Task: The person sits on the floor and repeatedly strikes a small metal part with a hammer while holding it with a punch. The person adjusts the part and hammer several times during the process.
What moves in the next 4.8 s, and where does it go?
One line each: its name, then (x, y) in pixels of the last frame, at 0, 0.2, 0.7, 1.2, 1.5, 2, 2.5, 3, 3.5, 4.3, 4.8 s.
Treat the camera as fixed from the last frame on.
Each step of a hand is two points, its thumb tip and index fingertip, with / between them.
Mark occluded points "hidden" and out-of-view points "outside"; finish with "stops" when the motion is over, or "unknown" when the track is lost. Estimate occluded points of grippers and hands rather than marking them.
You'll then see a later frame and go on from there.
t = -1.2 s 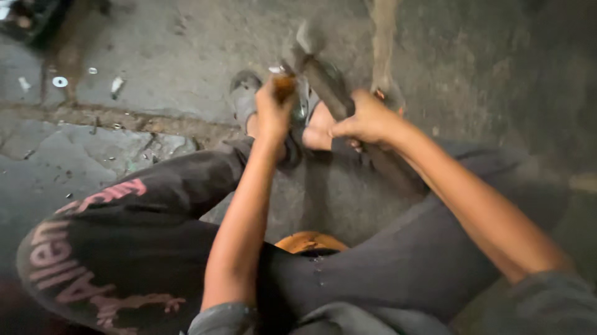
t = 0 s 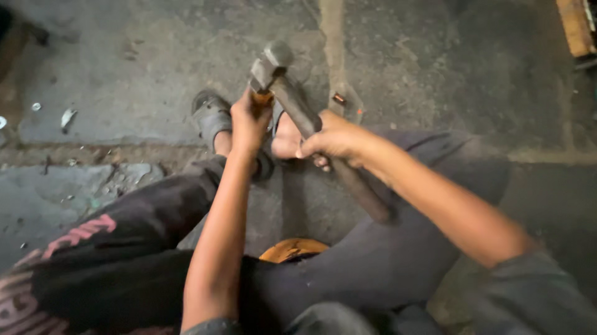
hammer with wooden handle: (308, 121) (375, 103) (370, 195) (360, 201) (367, 193) (373, 198) (379, 197) (360, 195) (392, 219) (434, 139) (426, 186)
screwdriver with orange handle: (262, 97) (250, 101) (244, 102) (249, 107) (252, 110) (271, 179) (253, 185) (249, 185) (257, 167) (297, 162) (258, 137)
small dark metal part: (263, 124) (263, 124) (263, 124) (256, 129) (258, 128) (262, 127) (247, 126) (252, 127) (255, 121) (263, 122) (263, 122)
left hand: (270, 103)/(263, 90) (263, 104)/(255, 94) (261, 86)/(249, 97) (243, 49)/(232, 63) (268, 103)/(261, 108) (291, 192)/(279, 181) (273, 205)/(257, 204) (259, 209)/(241, 191) (263, 183)/(247, 167) (317, 179)/(319, 185) (272, 169)/(252, 155)
right hand: (299, 146)/(306, 130) (371, 166)/(376, 156) (354, 217)/(359, 211) (347, 228)/(350, 221) (355, 225)/(356, 220) (359, 214)/(359, 208) (364, 211)/(364, 209) (348, 213)/(352, 210) (374, 260)/(375, 246) (433, 197)/(417, 183) (412, 219)/(405, 202)

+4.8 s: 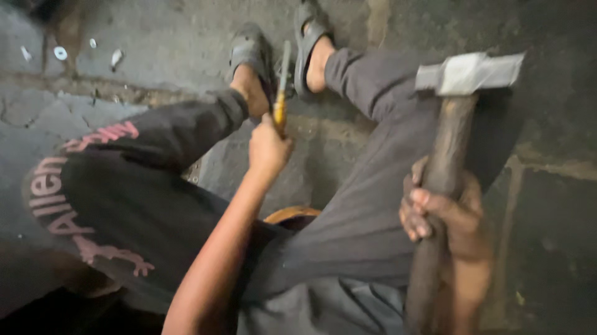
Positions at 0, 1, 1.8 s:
hammer with wooden handle: (446, 163) (454, 149) (454, 149)
screwdriver with orange handle: (281, 102) (276, 76) (286, 89)
left hand: (290, 137)/(272, 120) (271, 96)/(262, 89) (297, 113)/(281, 107)

